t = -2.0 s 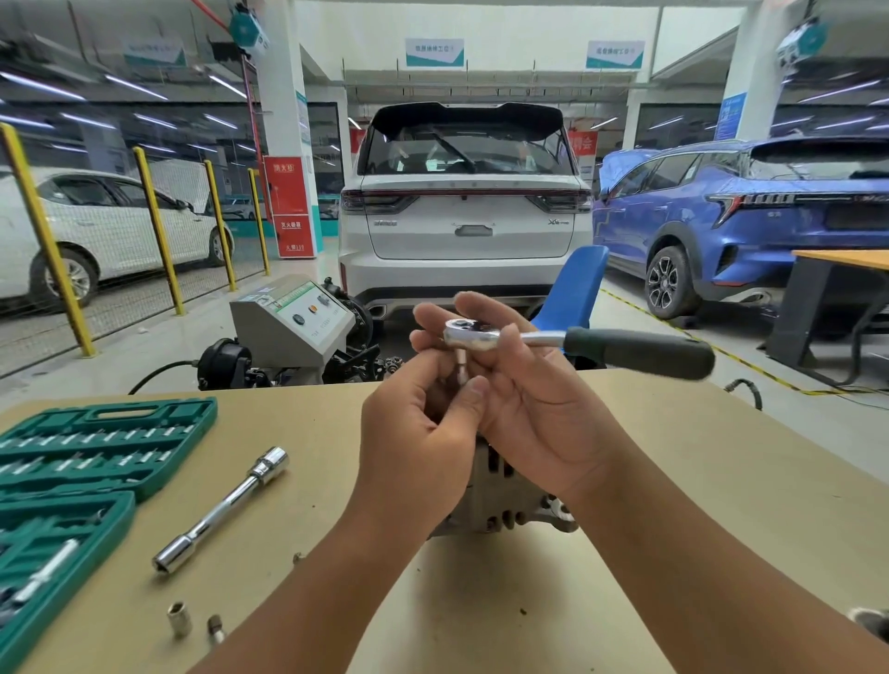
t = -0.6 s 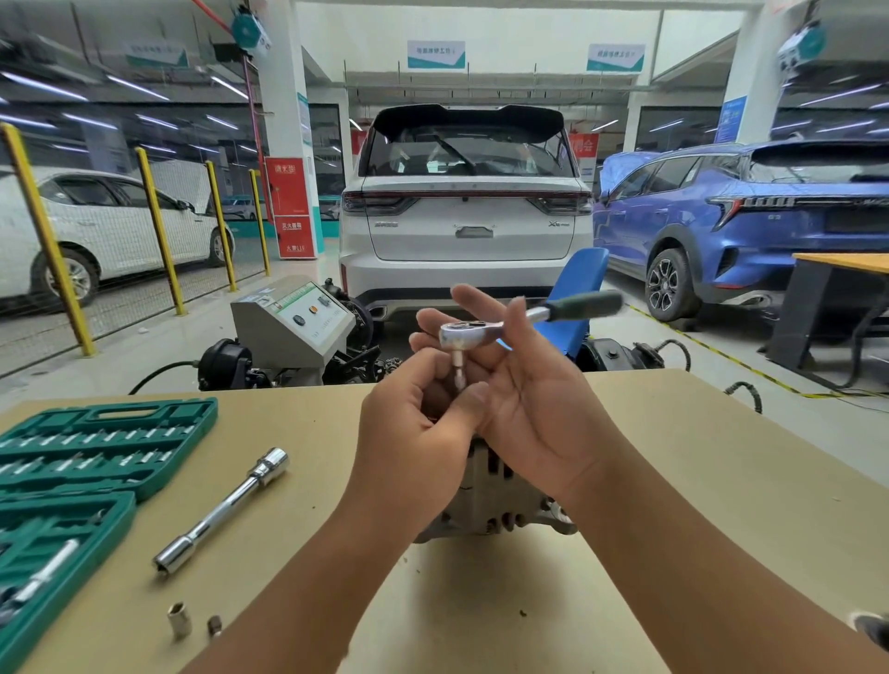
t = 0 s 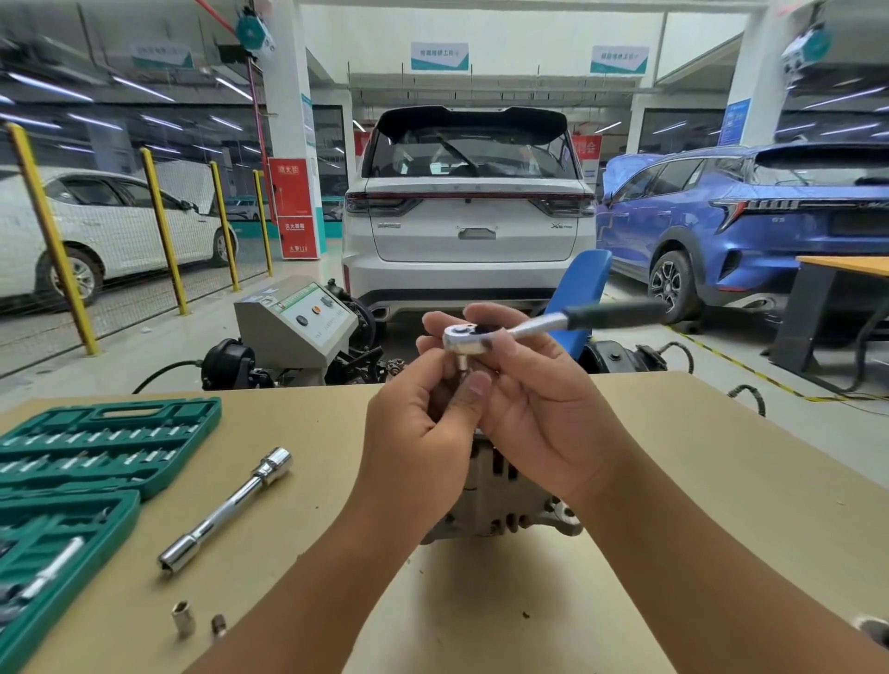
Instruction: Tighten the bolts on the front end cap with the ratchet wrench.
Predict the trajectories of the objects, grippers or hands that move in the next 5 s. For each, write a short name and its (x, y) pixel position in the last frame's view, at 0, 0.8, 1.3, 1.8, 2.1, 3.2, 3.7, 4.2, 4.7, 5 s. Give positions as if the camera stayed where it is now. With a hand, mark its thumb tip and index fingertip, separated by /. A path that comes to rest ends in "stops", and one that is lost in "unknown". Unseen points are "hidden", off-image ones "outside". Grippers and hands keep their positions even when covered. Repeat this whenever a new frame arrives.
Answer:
ratchet wrench with dark green handle: (547, 322) (540, 323) (559, 335) (569, 340) (561, 334) (516, 319) (507, 318) (544, 321) (559, 336) (564, 337)
left hand: (486, 373)/(499, 363) (489, 377)/(496, 381) (491, 378)/(496, 356) (489, 379)/(492, 387) (490, 384)/(490, 381) (485, 380)/(484, 384) (488, 384)/(489, 373) (482, 373)/(496, 361) (488, 374)/(496, 361) (490, 374)/(502, 364)
right hand: (488, 335)/(459, 314) (493, 331)/(463, 307) (490, 337)/(458, 314) (504, 320)/(459, 305) (492, 336)/(462, 307) (516, 306)/(462, 305) (511, 309)/(461, 301) (498, 324)/(461, 309) (494, 328)/(455, 313) (496, 331)/(464, 313)

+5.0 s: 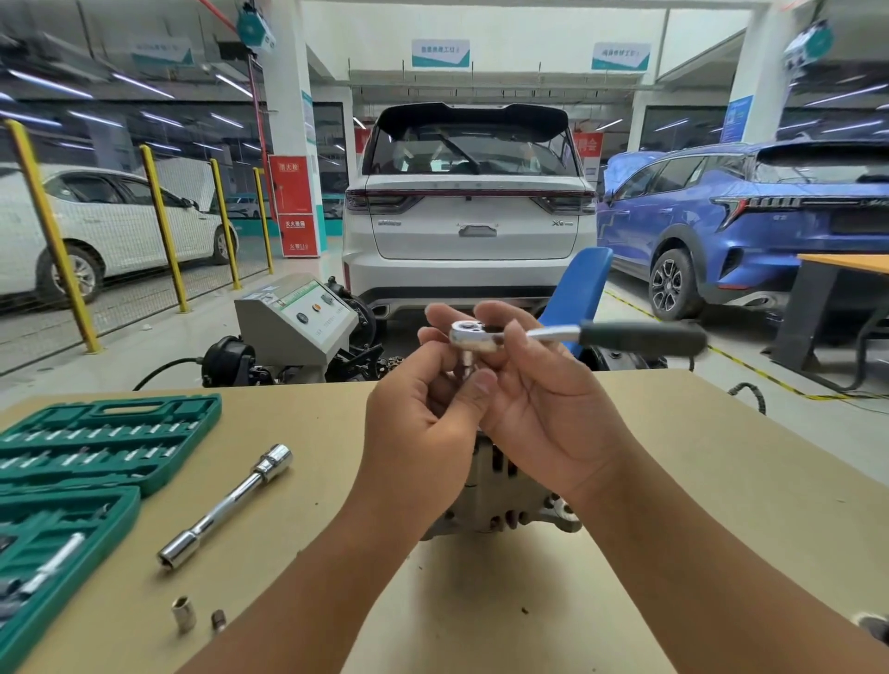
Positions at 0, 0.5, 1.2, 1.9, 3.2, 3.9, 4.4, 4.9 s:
ratchet wrench with dark green handle: (563, 333) (570, 342) (532, 314) (504, 317) (502, 313) (507, 318) (495, 342) (494, 341)
left hand: (489, 370)/(501, 360) (490, 373)/(492, 370) (488, 380)/(489, 378) (486, 384)/(486, 382) (485, 373)/(496, 364) (495, 380)/(486, 389) (495, 389)/(482, 387) (486, 392)/(478, 397)
right hand: (495, 327)/(463, 309) (490, 335)/(457, 308) (492, 322)/(459, 300) (514, 302)/(460, 299) (508, 306)/(463, 297) (515, 282)/(508, 243) (477, 307)/(486, 338) (474, 304)/(500, 340)

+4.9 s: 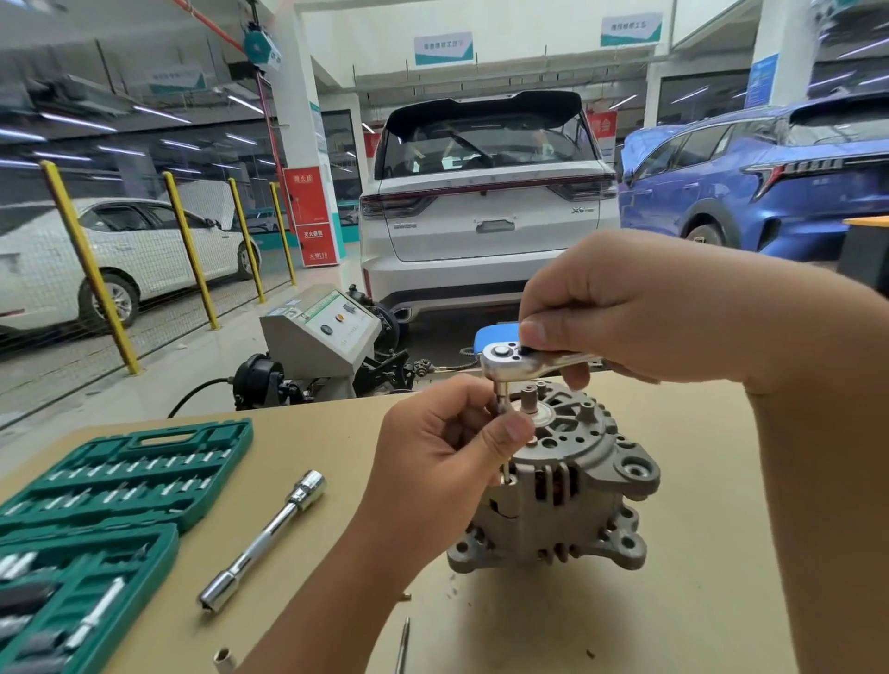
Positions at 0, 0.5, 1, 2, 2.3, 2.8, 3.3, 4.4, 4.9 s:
ratchet wrench with dark green handle: (539, 363) (508, 345) (519, 359) (521, 359) (520, 355) (524, 348) (516, 349) (518, 355) (522, 364)
left hand: (535, 421)/(524, 425) (520, 415)/(521, 408) (527, 397)/(525, 395) (521, 399)/(532, 400) (516, 398)/(527, 406) (513, 400)/(524, 405) (523, 397)/(525, 404) (523, 400)/(532, 412) (528, 398)/(540, 412)
right hand: (513, 322)/(546, 362) (509, 352)/(488, 359) (513, 378)/(485, 364) (529, 369)/(522, 363) (529, 369)/(522, 366) (554, 347)/(525, 356) (524, 355)/(503, 354) (528, 364)/(516, 361) (534, 373)/(504, 357)

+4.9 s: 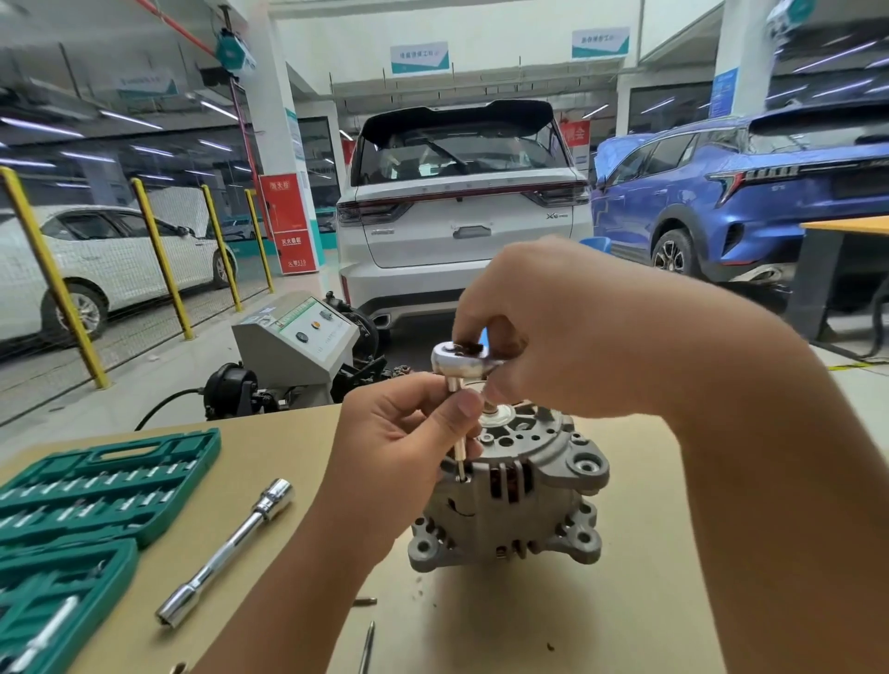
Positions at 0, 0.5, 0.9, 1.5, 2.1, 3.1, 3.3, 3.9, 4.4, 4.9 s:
ratchet wrench with dark green handle: (472, 364) (456, 350) (466, 353) (471, 351) (477, 359) (472, 357) (464, 353) (469, 353) (464, 350) (468, 362)
left hand: (478, 396)/(490, 410) (459, 398)/(469, 405) (473, 395)/(474, 399) (467, 397)/(475, 407) (474, 396)/(478, 400) (477, 389)/(477, 400) (475, 395)/(474, 407) (467, 398)/(475, 408) (462, 398)/(478, 408) (471, 398)/(484, 405)
right hand: (485, 372)/(456, 357) (480, 348)/(445, 350) (480, 357)/(458, 360) (495, 345)/(452, 352) (508, 364)/(473, 364) (494, 371)/(480, 363) (487, 353)/(453, 357) (498, 357)/(452, 351) (489, 343)/(445, 344) (482, 370)/(463, 367)

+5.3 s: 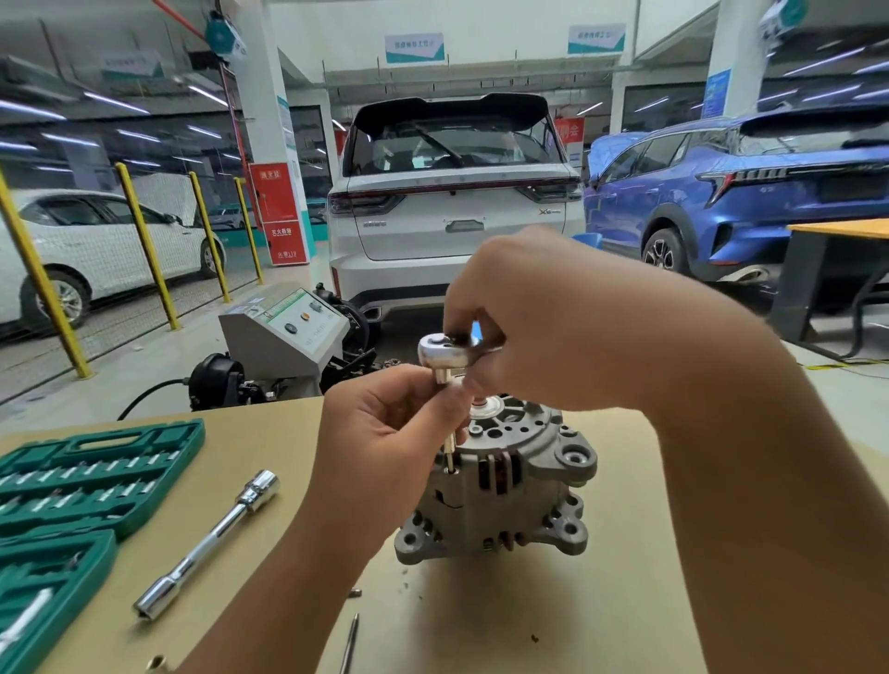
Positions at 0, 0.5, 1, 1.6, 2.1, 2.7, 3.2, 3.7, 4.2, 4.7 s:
ratchet wrench with dark green handle: (456, 353) (451, 348) (439, 347) (444, 349) (445, 348) (449, 346) (446, 350) (456, 348) (444, 349) (449, 348)
left hand: (471, 386)/(477, 393) (453, 398)/(463, 396) (468, 392)/(463, 390) (471, 393)/(466, 388) (457, 390)/(459, 384) (455, 388)/(464, 385) (460, 391)/(466, 390) (456, 393)/(463, 389) (464, 392)/(465, 390) (459, 390)/(467, 380)
right hand: (466, 367)/(450, 359) (467, 347)/(421, 337) (473, 340)/(441, 330) (475, 337)/(441, 337) (470, 351)/(468, 340) (477, 341)/(437, 344) (474, 346)/(447, 346) (476, 356)/(458, 346) (460, 348)/(428, 342) (463, 354)/(464, 339)

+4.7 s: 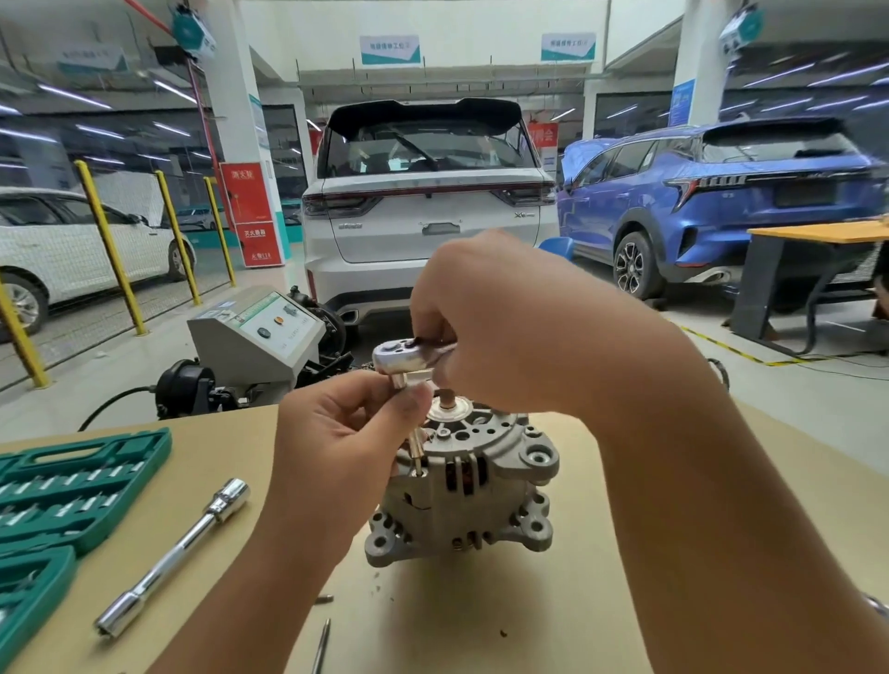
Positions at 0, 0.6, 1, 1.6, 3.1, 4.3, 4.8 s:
right hand: (428, 360)/(429, 346) (440, 351)/(420, 350) (435, 356)/(430, 349) (449, 345)/(412, 350) (447, 352)/(416, 352) (442, 369)/(404, 356) (430, 365)/(415, 362)

